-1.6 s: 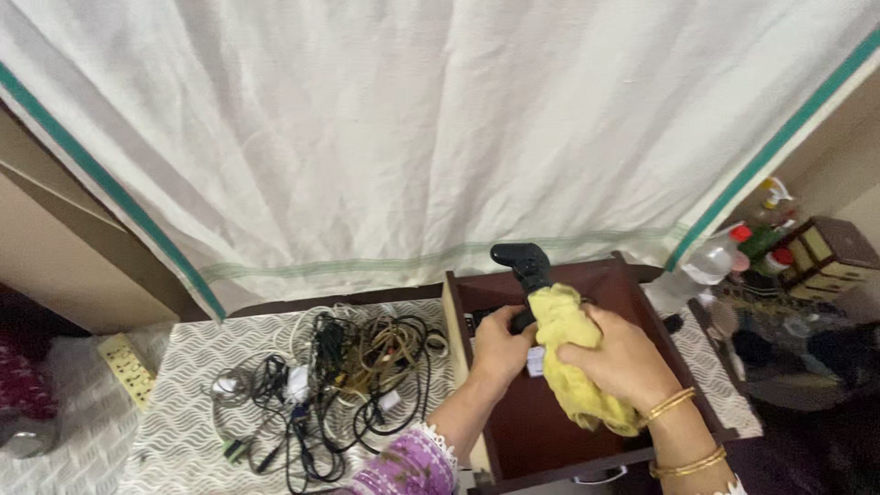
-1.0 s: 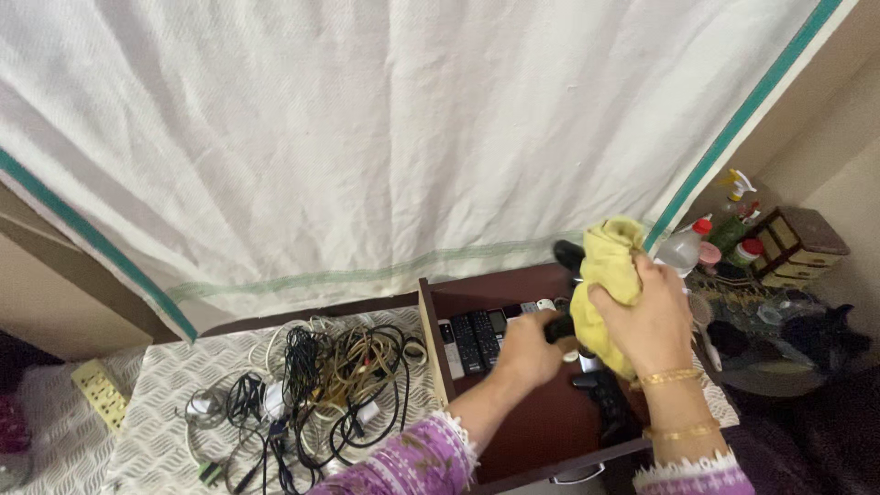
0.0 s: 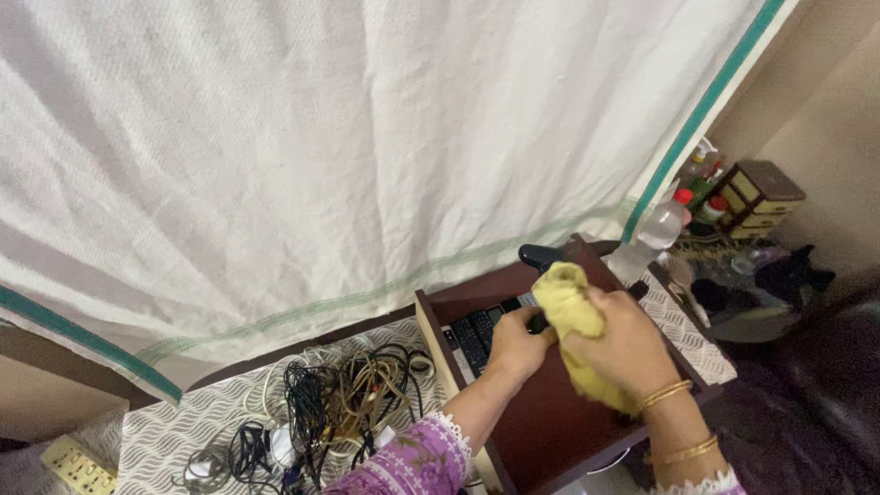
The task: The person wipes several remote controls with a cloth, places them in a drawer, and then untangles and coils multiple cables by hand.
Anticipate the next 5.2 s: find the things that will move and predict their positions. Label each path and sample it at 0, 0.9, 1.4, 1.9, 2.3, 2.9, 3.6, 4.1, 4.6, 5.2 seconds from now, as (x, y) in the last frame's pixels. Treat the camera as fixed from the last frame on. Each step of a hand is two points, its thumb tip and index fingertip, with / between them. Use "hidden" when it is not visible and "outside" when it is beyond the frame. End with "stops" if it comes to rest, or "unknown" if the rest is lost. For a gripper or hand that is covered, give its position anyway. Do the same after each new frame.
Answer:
black game controller: (542, 261) (630, 312) (624, 306) (601, 342) (575, 380) (566, 393) (574, 380) (583, 396) stops
yellow cloth: (577, 327) (683, 370) (724, 366) (731, 357) (711, 347) (695, 348) (687, 342) (683, 341) (662, 336) (461, 378)
left hand: (559, 328)/(547, 309) (633, 350)/(627, 342) (632, 333)/(625, 328) (607, 378)/(597, 368) (590, 421)/(569, 414) (580, 426)/(542, 404) (599, 402)/(547, 391) (615, 343)/(610, 337) (597, 317)/(591, 317) (447, 341)/(445, 337)
right hand: (567, 338)/(580, 304) (656, 381)/(686, 358) (683, 374)/(687, 362) (691, 374)/(686, 366) (672, 366)/(665, 357) (660, 366)/(666, 354) (652, 362)/(656, 346) (647, 356)/(647, 338) (624, 339)/(621, 322) (472, 364)/(476, 337)

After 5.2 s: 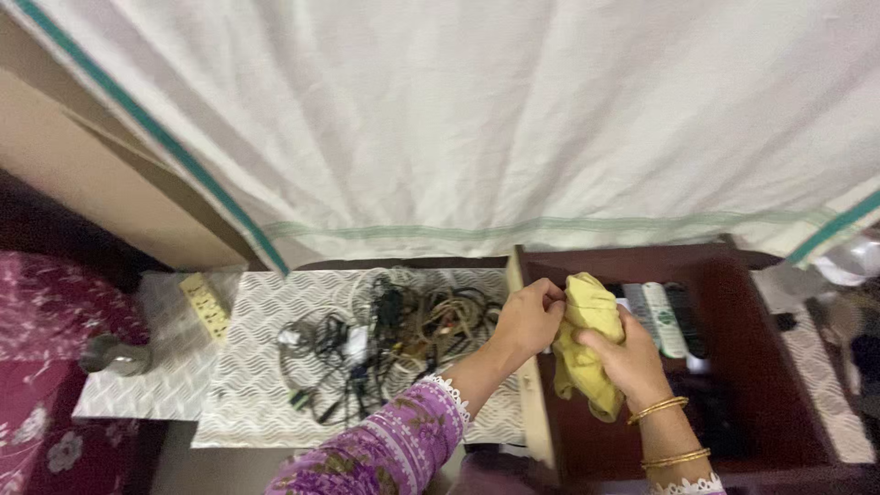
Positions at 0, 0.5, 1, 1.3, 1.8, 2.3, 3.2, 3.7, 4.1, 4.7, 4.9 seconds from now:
yellow cloth: (587, 341) (488, 335) (479, 333) (482, 329) (495, 353) (479, 373) stops
beige cable with red and white plugs: (451, 323) (451, 323) (451, 323) (451, 323) (451, 323) (451, 323) (452, 326) (448, 251) (439, 267) (432, 267) (438, 258)
thin black cable: (388, 313) (388, 313) (388, 313) (388, 313) (388, 313) (388, 313) (388, 313) (430, 245) (416, 240) (390, 246) (399, 265)
left hand: (560, 302)/(558, 298) (467, 306)/(467, 301) (450, 312)/(449, 310) (421, 303)/(420, 301) (399, 299)/(400, 298) (421, 302)/(423, 300) (414, 294)/(414, 292) (452, 294)/(448, 236) (439, 271)/(434, 251) (402, 241)/(403, 236) (395, 262)/(395, 262)
right hand: (580, 333)/(590, 308) (491, 332)/(510, 307) (479, 331)/(499, 307) (483, 342)/(507, 303) (493, 359)/(495, 351) (475, 322)/(478, 317) (471, 322)/(489, 317) (466, 250)/(474, 235) (459, 228)/(453, 226) (459, 254)/(466, 228) (470, 239)/(478, 215)

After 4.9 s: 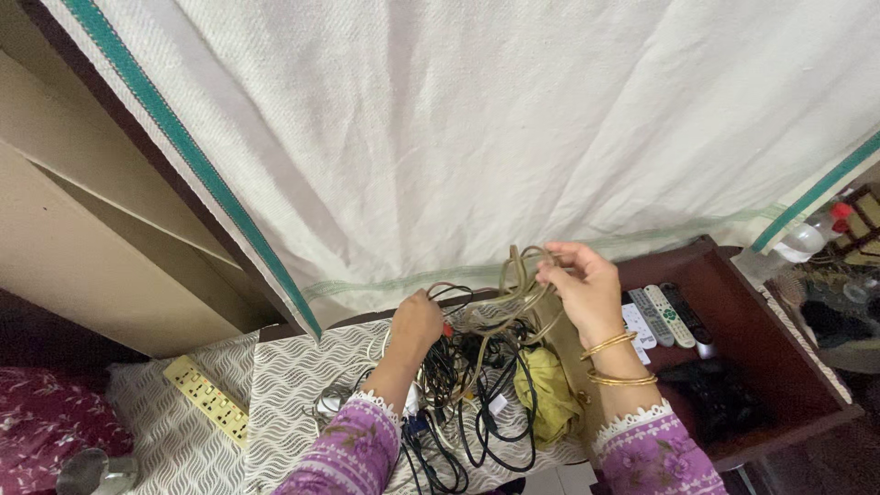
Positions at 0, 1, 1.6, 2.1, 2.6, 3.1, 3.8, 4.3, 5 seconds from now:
beige cable with red and white plugs: (520, 292) (597, 240) (678, 132) (579, 196) (558, 243) (560, 239) (617, 216) (631, 252) (851, 262)
thin black cable: (445, 305) (467, 368) stops
left hand: (430, 302)/(425, 303) (568, 236)/(561, 237) (632, 77)/(650, 87) (483, 166)/(486, 184) (549, 266)/(518, 240) (518, 219)/(525, 231) (569, 213)/(563, 208) (490, 217)/(486, 197) (666, 229)/(660, 236)
right hand: (545, 270)/(546, 247) (609, 211)/(613, 168) (528, 280)/(561, 255) (671, 237)/(662, 250) (582, 230)/(580, 248) (554, 301)/(544, 309) (619, 240)/(621, 227) (705, 281)/(691, 285) (784, 319)/(760, 338)

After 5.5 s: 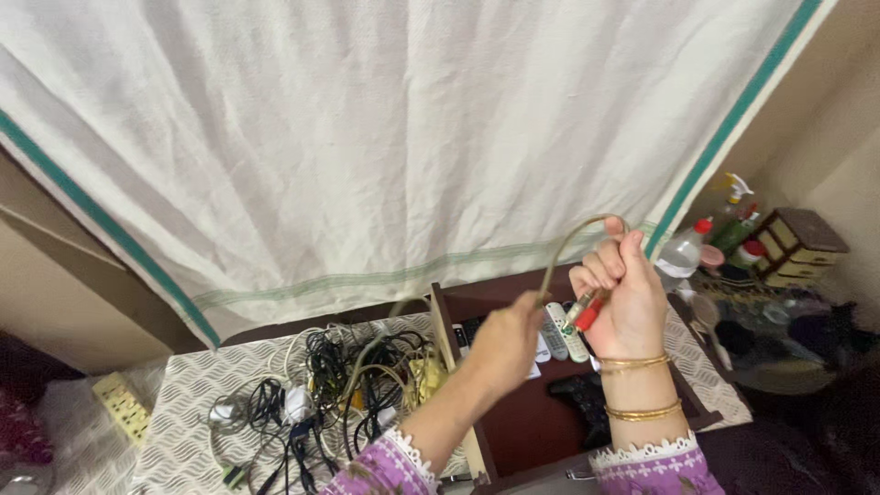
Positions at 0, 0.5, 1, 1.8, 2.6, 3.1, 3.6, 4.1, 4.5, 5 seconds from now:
beige cable with red and white plugs: (571, 237) (576, 252) (548, 256) (465, 278) (443, 312) (451, 333) (451, 320) (469, 295) (459, 302) (451, 323)
left hand: (539, 309)/(542, 295) (530, 325)/(520, 322) (505, 317)/(501, 314) (432, 311)/(433, 301) (435, 283)/(443, 302) (459, 279)/(452, 299) (457, 262)/(459, 289) (448, 252)/(449, 294) (447, 251)/(455, 274) (456, 253)/(458, 283)
right hand: (638, 230)/(608, 226) (598, 227)/(596, 214) (576, 219)/(588, 203) (441, 305)/(447, 322) (489, 287)/(486, 330) (465, 284)/(467, 298) (482, 268)/(469, 285) (517, 258)/(498, 288) (482, 266)/(478, 292) (472, 256)/(468, 268)

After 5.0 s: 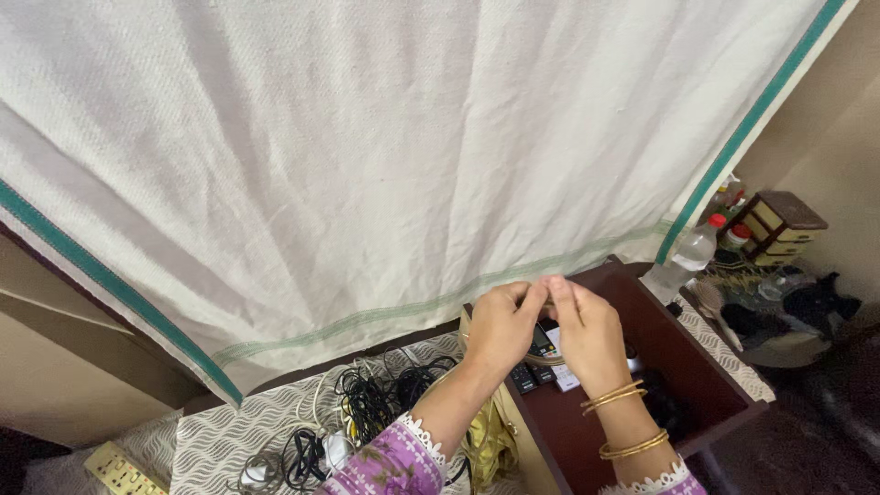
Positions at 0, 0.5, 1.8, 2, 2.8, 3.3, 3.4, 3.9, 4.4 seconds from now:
beige cable with red and white plugs: (545, 351) (549, 356) (549, 352) (551, 353) (550, 344) (546, 363) (549, 366) (537, 386) (548, 359)
left hand: (544, 278)/(541, 307) (549, 285)/(546, 302) (550, 294)/(535, 322) (544, 292)/(535, 316) (477, 303)/(458, 315) (525, 296)/(512, 297) (550, 305)/(528, 306) (565, 322)/(523, 323) (525, 340)/(526, 318)
right hand: (562, 279)/(549, 291) (576, 286)/(563, 298) (567, 295)/(561, 313) (547, 316)/(549, 315) (558, 308)/(560, 309) (543, 323)/(549, 316) (543, 325)/(548, 305) (534, 355)/(533, 321) (539, 350)/(551, 319)

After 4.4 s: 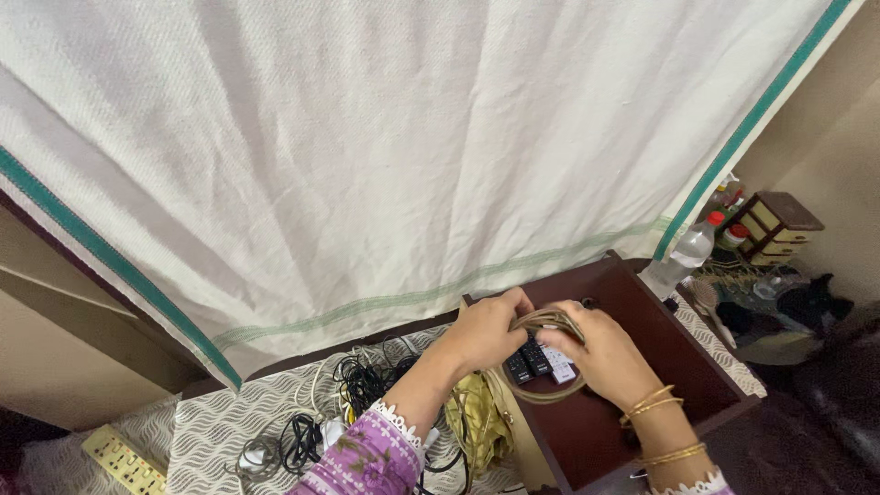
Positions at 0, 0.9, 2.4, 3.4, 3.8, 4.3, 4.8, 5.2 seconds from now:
beige cable with red and white plugs: (545, 351) (531, 329) (558, 290) (583, 323) (577, 331) (596, 332) (636, 301) (639, 293)
left hand: (522, 333)/(523, 312) (541, 313)/(516, 319) (533, 301)/(527, 272) (561, 338)/(557, 333) (553, 330)/(554, 318) (566, 307)/(561, 317) (581, 285)/(577, 293) (616, 299)/(604, 303)
right hand: (537, 342)/(548, 312) (528, 345)/(539, 333) (546, 296)/(528, 298) (558, 342)/(573, 329) (562, 346)/(573, 348) (580, 351)/(594, 346) (601, 318)/(594, 297) (605, 303)/(602, 309)

